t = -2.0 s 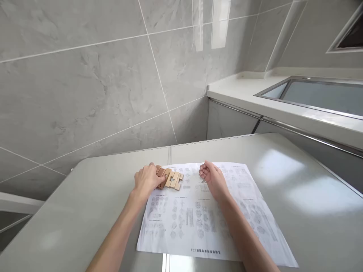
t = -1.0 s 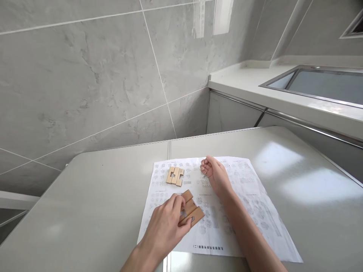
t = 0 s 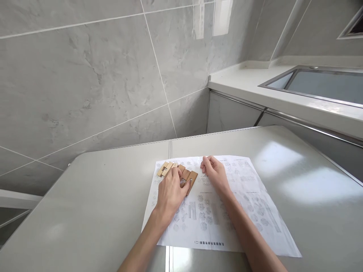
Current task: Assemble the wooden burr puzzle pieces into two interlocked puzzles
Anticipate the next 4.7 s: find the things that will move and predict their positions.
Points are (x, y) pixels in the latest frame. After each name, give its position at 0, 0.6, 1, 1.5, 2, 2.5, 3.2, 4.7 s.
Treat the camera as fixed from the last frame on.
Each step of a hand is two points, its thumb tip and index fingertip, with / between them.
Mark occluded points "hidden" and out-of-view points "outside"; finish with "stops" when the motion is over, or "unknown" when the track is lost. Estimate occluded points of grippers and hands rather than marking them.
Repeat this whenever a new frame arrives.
brown wooden piece with oval slot: (191, 183) (191, 183) (191, 185) (195, 193) (195, 193) (198, 194) (187, 190) (170, 174)
brown notched wooden piece: (185, 177) (184, 179) (184, 181) (186, 184) (186, 181) (186, 181) (188, 179) (184, 173)
left hand: (186, 180)/(182, 178) (178, 185)/(176, 187) (183, 188)/(179, 188) (185, 192)/(179, 193) (190, 197)/(189, 193) (194, 203)/(191, 202) (174, 187)/(173, 206) (171, 180)/(176, 178)
right hand: (202, 156)/(203, 169) (194, 166)/(198, 175) (193, 168)/(195, 175) (193, 168)/(196, 175) (194, 167)/(196, 174) (194, 166)/(196, 174) (190, 172)/(189, 174) (189, 171)/(191, 178)

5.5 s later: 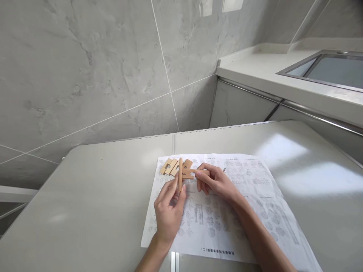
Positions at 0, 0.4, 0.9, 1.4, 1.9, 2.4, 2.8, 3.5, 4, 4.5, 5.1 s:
brown wooden piece with oval slot: (180, 175) (181, 177) (177, 175) (180, 176) (182, 176) (191, 179) (191, 181) (191, 182) (195, 174) (202, 166) (202, 165)
brown notched wooden piece: (192, 174) (191, 176) (190, 177) (191, 178) (191, 178) (185, 176) (185, 176) (185, 176) (190, 169) (197, 160) (197, 160)
brown C-notched wooden piece: (187, 166) (187, 166) (187, 166) (187, 166) (187, 166) (187, 166) (187, 166) (187, 166) (187, 166) (185, 170) (195, 189)
left hand: (184, 187)/(185, 178) (184, 188)/(181, 171) (178, 186)/(177, 171) (183, 187)/(181, 170) (183, 187)/(181, 170) (190, 193)/(188, 179) (188, 193)/(187, 184) (187, 193)/(188, 186) (187, 192)/(184, 184) (189, 193)/(188, 175) (194, 193)/(191, 188)
right hand: (194, 171)/(197, 180) (192, 175)/(196, 181) (196, 180)/(200, 185) (197, 179)/(202, 185) (197, 179)/(201, 185) (194, 183)/(195, 186) (193, 185)/(195, 189) (193, 185)/(192, 190) (199, 175)/(198, 182) (205, 167)/(204, 173) (206, 168)/(205, 174)

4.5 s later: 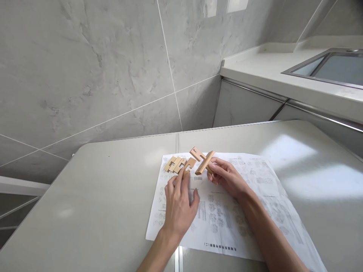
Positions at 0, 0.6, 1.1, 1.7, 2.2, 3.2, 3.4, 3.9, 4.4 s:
brown wooden piece with oval slot: (205, 162) (206, 162) (206, 162) (206, 162) (199, 164) (198, 167) (198, 168) (196, 171) (192, 182)
brown notched wooden piece: (200, 157) (201, 157) (201, 156) (200, 157) (192, 159) (192, 161) (192, 161) (190, 165) (189, 170)
brown C-notched wooden piece: (189, 166) (198, 185) (196, 183) (191, 180) (186, 178) (186, 180) (187, 180) (188, 181) (194, 180)
left hand: (192, 189)/(191, 171) (197, 189)/(195, 184) (191, 184)/(192, 188) (185, 182)/(186, 188) (181, 180)/(184, 185) (181, 179)/(188, 184) (182, 180)/(188, 185) (183, 181)/(190, 184) (187, 182)/(188, 183)
right hand: (209, 164)/(207, 170) (209, 164)/(208, 170) (210, 163)/(208, 170) (208, 164)/(208, 170) (199, 169)/(197, 174) (197, 173)/(194, 179) (197, 173)/(193, 177) (196, 179)/(194, 185) (195, 188)/(197, 199)

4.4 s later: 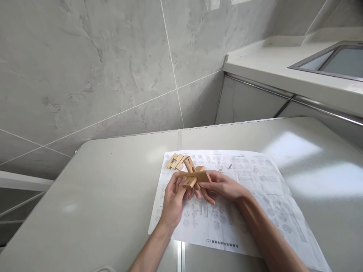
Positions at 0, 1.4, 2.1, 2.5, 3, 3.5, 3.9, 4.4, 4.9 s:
brown wooden piece with oval slot: (194, 178) (190, 185) (187, 179) (210, 147) (246, 149) (253, 147) stops
brown notched wooden piece: (191, 167) (191, 174) (190, 178) (211, 151) (249, 149) (257, 146) stops
brown C-notched wooden piece: (196, 177) (197, 184) (193, 177) (214, 151) (251, 151) (260, 150) stops
left hand: (189, 179)/(190, 180) (185, 177)/(186, 186) (183, 175)/(186, 181) (182, 174)/(185, 169) (184, 175)/(186, 172) (185, 175)/(187, 174) (185, 175)/(188, 175) (184, 176)/(186, 178) (183, 177)/(185, 166)
right hand: (197, 184)/(199, 196) (195, 199)/(208, 208) (194, 195)/(205, 206) (208, 160)/(208, 169) (238, 148)/(237, 151) (250, 146)/(249, 150) (250, 146)/(249, 150) (230, 148)/(234, 154) (226, 148)/(230, 156)

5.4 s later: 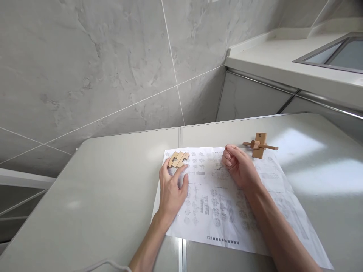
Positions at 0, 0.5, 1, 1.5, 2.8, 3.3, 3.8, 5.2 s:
pale notched wooden block: (173, 159) (186, 165) (189, 167) (185, 170) (186, 172) (186, 173) (188, 171) (177, 165)
pale notched wooden block: (178, 159) (192, 167) (194, 169) stops
pale notched wooden block: (183, 159) (198, 169) (201, 172) (201, 168) (200, 168) (197, 173) (196, 170) (178, 164)
left hand: (185, 175)/(189, 167) (191, 182)/(202, 176) (191, 183)/(200, 170) (184, 177)/(188, 171) (190, 175)/(184, 164) (197, 182)/(187, 160) (199, 186)/(191, 163) (182, 171)/(176, 160)
right hand: (227, 146)/(230, 154) (214, 153)/(215, 158) (208, 170)/(202, 163) (207, 172)/(201, 165) (198, 169)/(199, 171) (195, 171)/(202, 176) (195, 167)/(203, 178) (191, 171)/(194, 160)

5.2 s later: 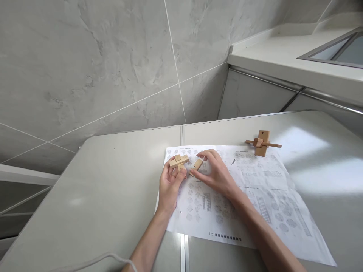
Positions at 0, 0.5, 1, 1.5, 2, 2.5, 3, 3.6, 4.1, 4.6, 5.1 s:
pale notched wooden block: (179, 162) (181, 163) (181, 163) (180, 162) (180, 164) (178, 168) (185, 172) (189, 172) (197, 161) (233, 142) (241, 143)
pale notched wooden block: (196, 166) (198, 162) (190, 164) (188, 166) (188, 167) (183, 168) (186, 165) (190, 166) (200, 160) (231, 147) (238, 148)
pale notched wooden block: (180, 161) (181, 161) (179, 162) (178, 163) (180, 164) (188, 169) (182, 166) (186, 169) (194, 159) (235, 144) (242, 145)
left hand: (184, 168)/(179, 157) (188, 169)/(179, 157) (187, 167)/(181, 158) (184, 167)/(182, 159) (184, 167)/(186, 162) (182, 168)/(187, 172) (188, 175)/(186, 161) (194, 178)/(186, 159) (196, 179)/(183, 155) (198, 178)/(191, 164) (198, 179)/(194, 166)
right hand: (193, 168)/(196, 157) (193, 170)/(196, 152) (193, 168)/(186, 159) (190, 170)/(185, 162) (190, 174)/(186, 165) (185, 176)/(183, 162) (193, 165)/(194, 171) (195, 164)/(204, 177) (205, 154)/(208, 171) (235, 141)/(228, 150) (241, 143)/(236, 149)

